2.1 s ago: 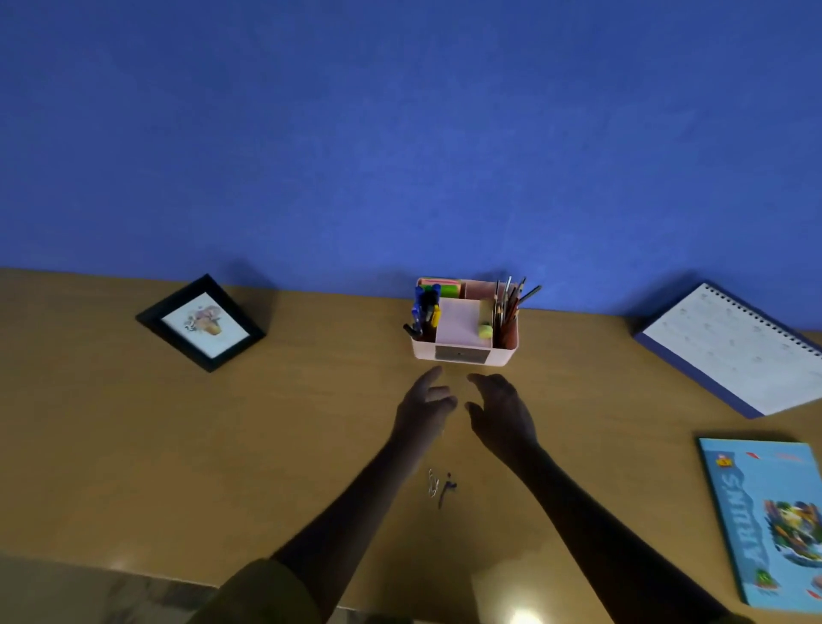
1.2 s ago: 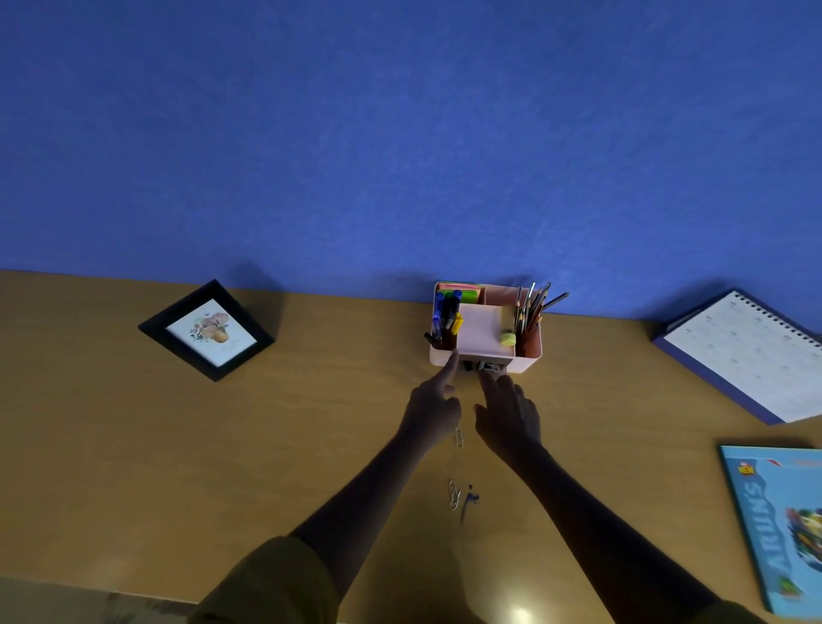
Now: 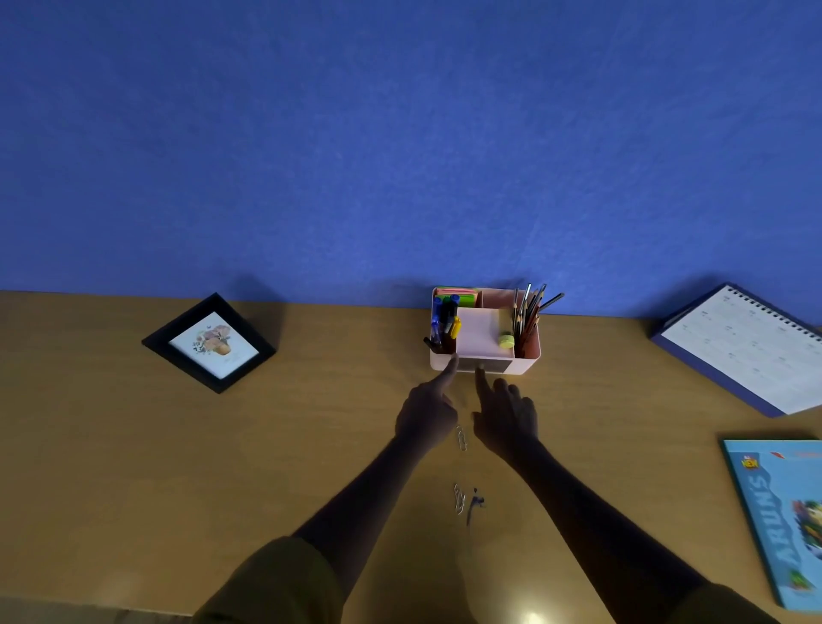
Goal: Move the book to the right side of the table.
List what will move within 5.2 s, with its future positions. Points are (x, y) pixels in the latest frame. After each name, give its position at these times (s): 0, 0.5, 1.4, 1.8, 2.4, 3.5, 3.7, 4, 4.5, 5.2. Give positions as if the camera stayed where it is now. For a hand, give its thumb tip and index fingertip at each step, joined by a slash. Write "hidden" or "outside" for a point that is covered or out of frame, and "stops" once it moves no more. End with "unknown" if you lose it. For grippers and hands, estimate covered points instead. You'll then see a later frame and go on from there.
clear plastic drawer: (485, 362) (485, 362) (482, 367) (482, 368) (482, 378) stops
left hand: (444, 402)/(452, 353) (444, 397)/(451, 348) (438, 398)/(444, 352) (451, 406)/(452, 359) (445, 419)/(453, 376) (458, 485)/(437, 482) (453, 484)/(435, 481) (444, 486)/(432, 484) (448, 491)/(449, 478) (423, 529)/(425, 519)
right hand: (475, 413)/(483, 362) (469, 380)/(469, 370) (478, 398)/(484, 384) (499, 402)/(495, 370) (497, 419)/(509, 386) (462, 508)/(475, 505) (472, 505)/(476, 505) (481, 500)/(479, 501) (478, 529)/(479, 522) (477, 489)/(482, 484)

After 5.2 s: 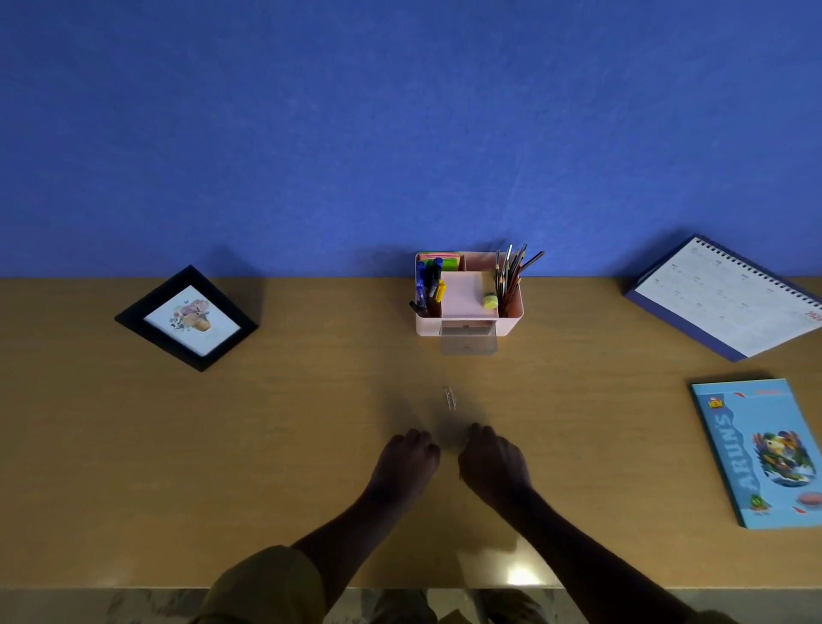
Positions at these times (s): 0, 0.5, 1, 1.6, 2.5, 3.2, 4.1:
silver paper clip: hidden (492, 347) (482, 344) (472, 341) stops
silver paper clip: (453, 401) (453, 401) (453, 401) (453, 401) (449, 397) (465, 404) (494, 333)
left hand: (417, 487)/(419, 477) (409, 490)/(416, 473) (412, 501)/(421, 475) (441, 422)/(441, 425) (457, 329)/(450, 328) (443, 334)/(439, 329) (452, 387)/(446, 386)
right hand: (467, 445)/(472, 440) (483, 338)/(486, 344) (483, 337)/(484, 328) (493, 347)/(496, 359) (461, 418)/(459, 410) (477, 409)/(474, 414) (491, 326)/(492, 331)

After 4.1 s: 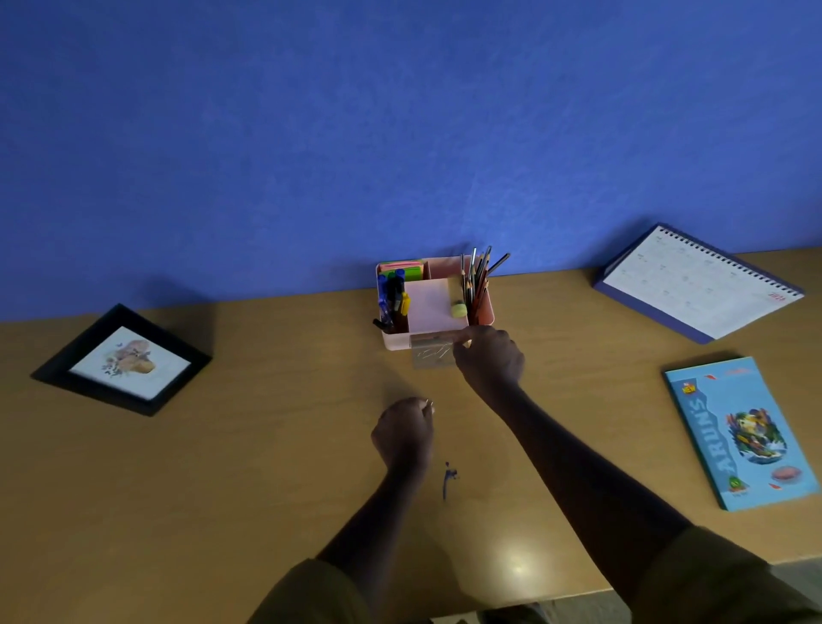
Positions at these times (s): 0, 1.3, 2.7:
left hand: (427, 403)/(420, 402) (428, 337)/(420, 335) (389, 347)/(431, 356)
right hand: (460, 336)/(463, 341) (490, 400)/(486, 398) (460, 359)/(453, 347)

